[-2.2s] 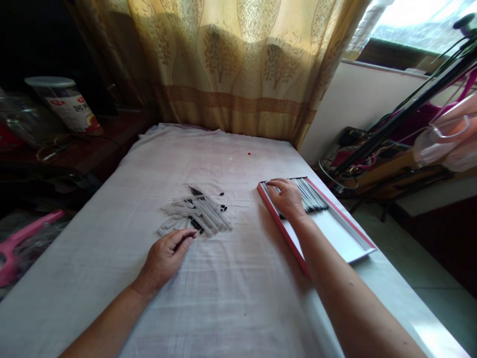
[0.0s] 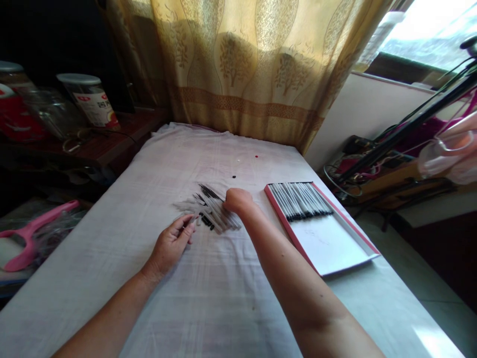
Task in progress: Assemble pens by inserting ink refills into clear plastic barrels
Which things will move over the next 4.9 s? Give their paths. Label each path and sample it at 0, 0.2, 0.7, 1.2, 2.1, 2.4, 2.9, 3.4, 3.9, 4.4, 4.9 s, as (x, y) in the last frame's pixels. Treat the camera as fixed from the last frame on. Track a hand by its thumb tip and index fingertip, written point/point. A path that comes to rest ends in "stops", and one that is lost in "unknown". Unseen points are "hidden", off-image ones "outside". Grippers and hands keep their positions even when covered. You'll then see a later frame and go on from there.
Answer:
clear pen barrel: (192, 221) (192, 220) (195, 220) (192, 221) (206, 230) (195, 224) (196, 218) (203, 229) (216, 238) stops
black ink refill: hidden (220, 200) (229, 209) (225, 214) (215, 228) hidden hidden hidden hidden hidden hidden
small black end plug: (234, 176) (234, 176) (234, 176) (234, 176) (234, 176) (234, 176) (234, 176) (233, 210) (233, 235) stops
left hand: (195, 226)/(194, 217) (194, 225)/(194, 216) (191, 227)/(195, 217) (192, 229)/(197, 219) (199, 237)/(203, 227) (191, 228)/(194, 224) (192, 225)/(192, 221) (198, 233)/(201, 229) (207, 244)/(210, 239) stops
right hand: (227, 205)/(226, 203) (227, 204)/(225, 202) (246, 210)/(241, 212) (244, 213)/(239, 215) (230, 227)/(223, 228) (240, 181)/(235, 181) (234, 179)/(233, 177) (233, 211)/(230, 210) (234, 238)/(230, 234) (233, 240)/(228, 240) (233, 243)/(229, 242)

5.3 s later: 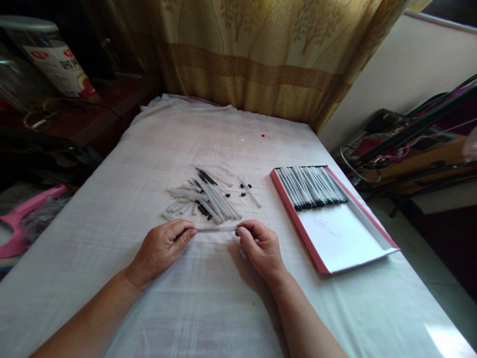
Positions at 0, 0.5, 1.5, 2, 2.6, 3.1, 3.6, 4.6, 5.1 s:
clear pen cap: hidden hidden hidden hidden hidden (165, 219) (167, 216) (196, 239) (197, 238)
left hand: (195, 231)/(196, 233) (196, 233)/(192, 239) (198, 233)/(195, 232) (198, 235)/(194, 233) (199, 237)/(196, 236) (199, 241)/(197, 240) (166, 218)/(168, 216) (198, 240)/(200, 236) (199, 239)/(202, 237)
right hand: (239, 229)/(236, 234) (240, 228)/(236, 237) (241, 226)/(236, 235) (238, 229)/(235, 230) (238, 229)/(235, 242) (229, 239)/(225, 236) (237, 227)/(234, 225) (232, 239)/(224, 237) (231, 239)/(223, 238)

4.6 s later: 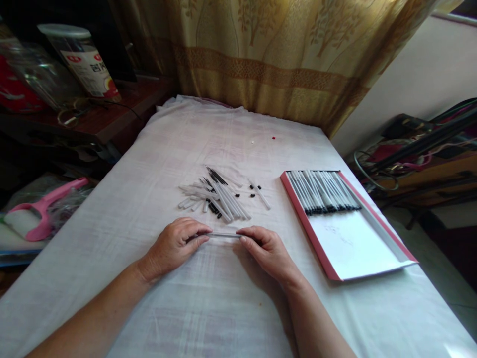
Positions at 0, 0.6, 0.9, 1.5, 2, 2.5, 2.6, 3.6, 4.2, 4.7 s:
clear pen barrel: (224, 235) (223, 234) (248, 218) (346, 184) (342, 186) hidden hidden hidden hidden hidden
clear pen cap: (208, 235) (209, 233) (231, 215) hidden hidden hidden hidden hidden hidden hidden
clear pen barrel: hidden hidden hidden hidden hidden hidden hidden (233, 214) (197, 203) (194, 205)
left hand: (209, 236)/(211, 232) (210, 235)/(213, 233) (211, 231)/(215, 216) (207, 222)/(209, 217) (207, 222)/(210, 218) (207, 221)/(211, 217) (206, 222)/(211, 218) (200, 220)/(204, 202) (192, 212)/(198, 204) (192, 211)/(193, 204)
right hand: (241, 238)/(234, 235) (241, 237)/(232, 236) (263, 223)/(256, 218) (354, 190)/(352, 188) (349, 194)/(346, 192) (323, 176)/(316, 174) (293, 179)/(286, 177) (255, 220)/(250, 220) (239, 189)/(235, 190) (238, 192)/(237, 191)

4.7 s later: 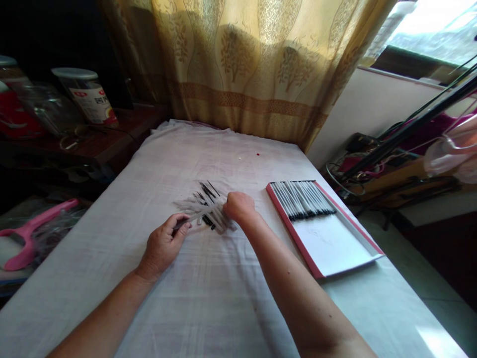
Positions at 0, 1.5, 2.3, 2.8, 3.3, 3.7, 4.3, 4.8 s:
clear pen barrel: (189, 219) (204, 225) (200, 225) (212, 229) (214, 229) stops
black ink refill: (219, 197) (233, 221) hidden hidden hidden hidden hidden hidden
small black end plug: hidden (235, 209) (233, 209) (237, 223) (235, 224) (234, 226) (234, 233) (234, 232)
left hand: (188, 224)/(188, 218) (195, 228)/(197, 224) (196, 232)/(199, 226) (199, 236)/(203, 229) stops
right hand: (230, 205)/(228, 203) (250, 221)/(248, 220) (236, 210)/(231, 209) (237, 224)/(235, 220) (235, 227)/(232, 224) (236, 231)/(231, 228) (236, 233)/(233, 232) (236, 233)/(232, 232)

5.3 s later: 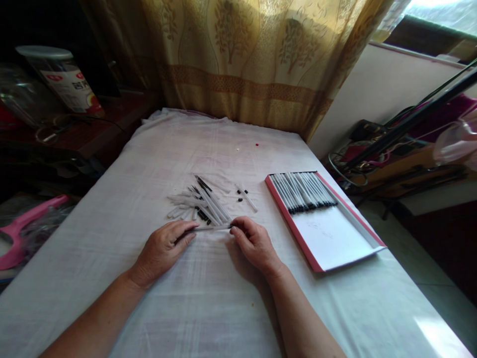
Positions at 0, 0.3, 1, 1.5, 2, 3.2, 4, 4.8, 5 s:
clear pen barrel: (211, 228) (211, 230) (209, 228) (210, 228) (220, 225) (224, 232) (222, 239) (252, 219) (327, 179)
clear pen cap: hidden hidden hidden hidden (189, 216) (201, 228) (208, 238) (236, 212) (319, 166)
left hand: (195, 234)/(198, 225) (194, 233)/(195, 233) (193, 233)/(192, 230) (194, 232)/(194, 232) (196, 220)/(191, 216) (200, 233)/(200, 227) (207, 241)/(212, 237) (201, 231)/(203, 215) (201, 231)/(205, 218)
right hand: (234, 229)/(229, 228) (235, 227)/(231, 227) (235, 226)/(232, 227) (234, 226)/(231, 226) (235, 229)/(230, 227) (242, 236)/(236, 233) (236, 241)/(229, 242) (270, 223)/(264, 221) (329, 190)/(328, 189)

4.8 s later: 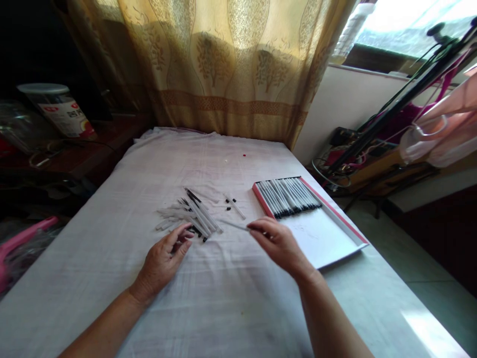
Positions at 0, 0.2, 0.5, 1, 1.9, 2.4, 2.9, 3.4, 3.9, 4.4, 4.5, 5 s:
clear pen barrel: (238, 226) (307, 184) (310, 189) (308, 189) hidden hidden hidden hidden hidden hidden hidden hidden
clear pen cap: (222, 221) (298, 172) hidden hidden hidden hidden hidden hidden hidden hidden hidden hidden
clear pen barrel: hidden hidden hidden hidden (217, 227) (197, 237) (179, 227) (178, 220) (174, 227) stops
black ink refill: hidden hidden hidden hidden hidden hidden hidden hidden (204, 201) (239, 196) stops
left hand: (190, 241)/(192, 226) (190, 241)/(194, 228) (191, 241)/(195, 231) (191, 240)/(195, 232) (190, 241)/(196, 235) (183, 243)/(187, 230) (176, 237)/(179, 228) (170, 234)/(176, 221) (171, 233)/(173, 228) (168, 230)/(171, 225) stops
right hand: (254, 228)/(249, 227) (310, 193)/(309, 192) (317, 193)/(316, 193) (314, 194)/(312, 192) (230, 226)/(228, 228) (216, 233)/(213, 236) (208, 208)/(208, 208) (209, 207)/(211, 206) (213, 206)/(214, 206) (228, 213)/(223, 210) (228, 208)/(225, 206) (240, 194)/(240, 194)

